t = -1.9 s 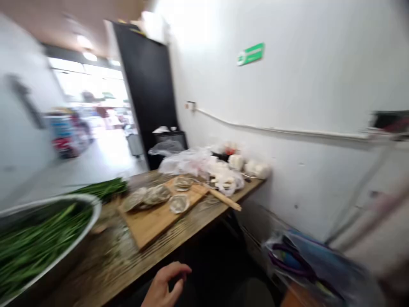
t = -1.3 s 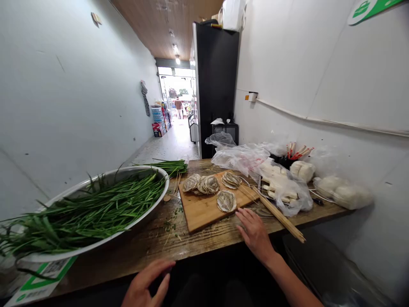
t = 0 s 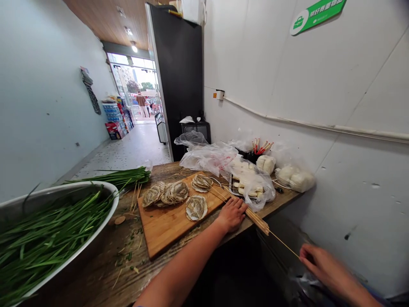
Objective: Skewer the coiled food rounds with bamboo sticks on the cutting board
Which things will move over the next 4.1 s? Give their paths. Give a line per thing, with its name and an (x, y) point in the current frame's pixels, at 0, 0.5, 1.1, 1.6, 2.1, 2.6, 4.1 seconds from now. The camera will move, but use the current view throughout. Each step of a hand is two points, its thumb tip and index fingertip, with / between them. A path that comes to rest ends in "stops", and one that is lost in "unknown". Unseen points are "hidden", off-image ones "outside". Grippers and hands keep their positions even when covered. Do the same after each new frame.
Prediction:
thin coiled food round: (196, 208) (196, 208) (196, 208) (191, 200) (191, 200) (194, 201) (170, 234)
single bamboo skewer: (280, 240) (297, 255) (246, 265) (234, 233) (213, 230) hidden (225, 254)
left hand: (246, 216)/(248, 206) (245, 219)/(248, 207) (203, 219)/(194, 219) (192, 205)/(191, 214) (192, 207)/(193, 215) (192, 207)/(194, 212) (174, 253)/(177, 228)
right hand: (296, 252)/(298, 259) (321, 281)/(312, 279) (258, 283)/(250, 281) (217, 220)/(218, 224) (194, 205)/(193, 208) (201, 207)/(199, 210) (213, 250)/(199, 238)

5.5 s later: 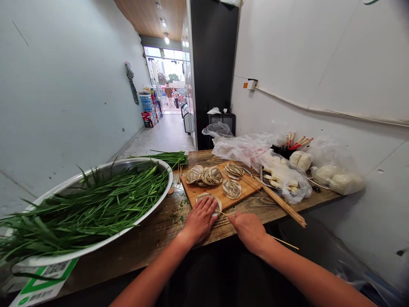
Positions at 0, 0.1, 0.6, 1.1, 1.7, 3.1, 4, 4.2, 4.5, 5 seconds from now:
single bamboo skewer: (257, 229) (257, 230) (252, 228) (246, 229) (245, 231) (240, 232) (239, 229) (251, 218) (253, 207) (259, 210)
right hand: (236, 221)/(231, 221) (236, 221)/(230, 221) (234, 221)/(226, 219) (233, 221)/(224, 218) (231, 222)/(222, 217) (230, 222)/(227, 223) (228, 218)/(224, 220) (234, 214)/(230, 218) (234, 206)/(231, 207) (237, 206)/(237, 210)

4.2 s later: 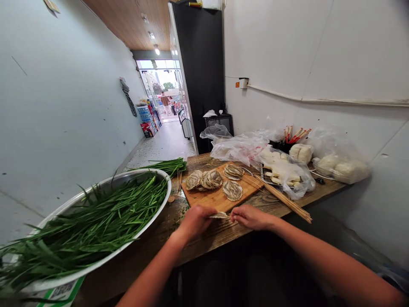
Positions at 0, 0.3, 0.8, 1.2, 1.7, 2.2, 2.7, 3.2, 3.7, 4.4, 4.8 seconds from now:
thin coiled food round: (215, 215) (215, 212) (218, 211) (219, 211) (219, 210) (219, 209) (213, 206) (215, 212) stops
single bamboo skewer: (252, 219) (253, 208) (260, 210) (261, 214) (257, 215) (256, 215) (253, 220) (253, 225) (251, 223) (248, 221) (247, 220)
left hand: (214, 217)/(216, 217) (217, 214)/(217, 211) (221, 214)/(221, 210) (222, 214)/(218, 215) (222, 214)/(216, 216) (222, 214)/(218, 216) (216, 208)/(218, 205) (212, 225)/(220, 216) stops
right hand: (235, 217)/(232, 222) (235, 208)/(232, 210) (237, 208)/(238, 213) (236, 210)/(236, 215) (235, 211)/(234, 216) (235, 211)/(234, 216) (232, 208)/(229, 213) (231, 216)/(229, 221) (230, 216)/(229, 222) stops

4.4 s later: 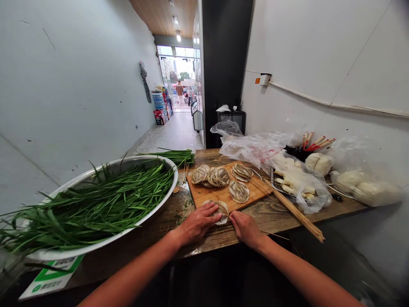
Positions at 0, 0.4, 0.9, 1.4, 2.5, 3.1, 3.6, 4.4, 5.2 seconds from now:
thin coiled food round: (217, 212) (217, 212) (217, 213) (217, 213) (215, 212) (215, 213) (214, 211) (215, 214) (219, 203)
single bamboo skewer: (252, 227) (252, 225) (254, 228) (256, 230) (253, 227) (246, 245) (245, 244) (245, 230) (247, 234)
left hand: (214, 225)/(224, 217) (214, 225)/(224, 217) (214, 225)/(224, 216) (212, 226)/(224, 214) (214, 224)/(224, 214) (219, 227)/(223, 208) (211, 223)/(222, 209) (207, 211)/(204, 205) (214, 195)/(214, 193)
right hand: (232, 218)/(231, 223) (231, 218)/(230, 224) (242, 224)/(239, 224) (254, 230)/(246, 228) (251, 226)/(243, 227) (244, 243)/(237, 248) (241, 238)/(235, 245) (239, 227)/(227, 224) (241, 233)/(231, 220)

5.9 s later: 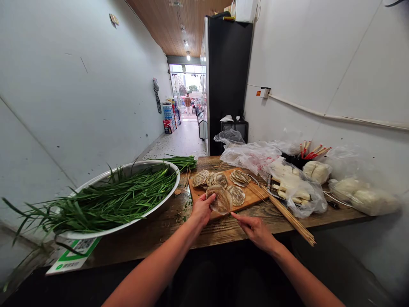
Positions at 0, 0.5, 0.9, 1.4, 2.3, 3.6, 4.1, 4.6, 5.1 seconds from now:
thin coiled food round: (219, 200) (222, 201) (221, 200) (217, 200) (215, 197) (214, 200) (212, 201) (210, 204) (210, 205)
single bamboo skewer: (245, 223) (247, 224) (246, 223) (241, 225) (238, 223) (236, 225) (236, 226) (231, 224) (230, 220)
left hand: (218, 195)/(215, 192) (220, 197)/(219, 193) (220, 196)/(219, 193) (216, 194)/(214, 192) (212, 192)/(212, 188) (208, 194)/(206, 188) (217, 211)/(219, 196) (214, 218)/(217, 207) (202, 208)/(203, 199)
right hand: (241, 225)/(231, 215) (243, 225)/(233, 215) (242, 222)/(231, 213) (235, 221)/(226, 212) (233, 218)/(225, 209) (228, 220)/(221, 212) (236, 226)/(225, 219) (235, 226)/(225, 227) (237, 221)/(225, 222)

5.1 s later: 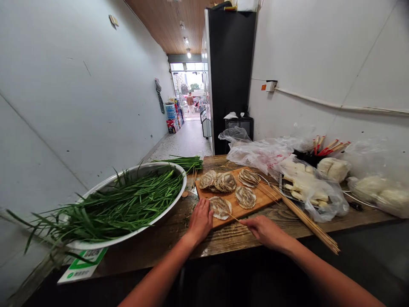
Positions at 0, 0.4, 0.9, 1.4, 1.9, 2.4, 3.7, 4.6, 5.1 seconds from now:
thin coiled food round: (219, 208) (220, 204) (218, 206) (221, 205) (224, 201) (223, 203) (225, 209) (225, 205) (227, 205)
single bamboo skewer: (243, 225) (245, 223) (233, 242) (236, 239) (234, 244) (235, 247) (246, 258) (254, 251) (251, 252)
left hand: (211, 211)/(211, 201) (214, 197)/(209, 192) (217, 201)/(217, 202) (222, 203)/(221, 202) (227, 208)/(227, 208) (223, 199)/(222, 199) (226, 209)/(226, 208) (224, 201)/(220, 197) (227, 200)/(224, 197)
right hand: (250, 227)/(237, 227) (252, 227)/(246, 230) (240, 251)/(230, 244) (237, 229)/(233, 216) (229, 210)/(227, 212) (232, 223)/(229, 225) (233, 229)/(229, 230) (237, 226)/(232, 235) (237, 224)/(236, 236)

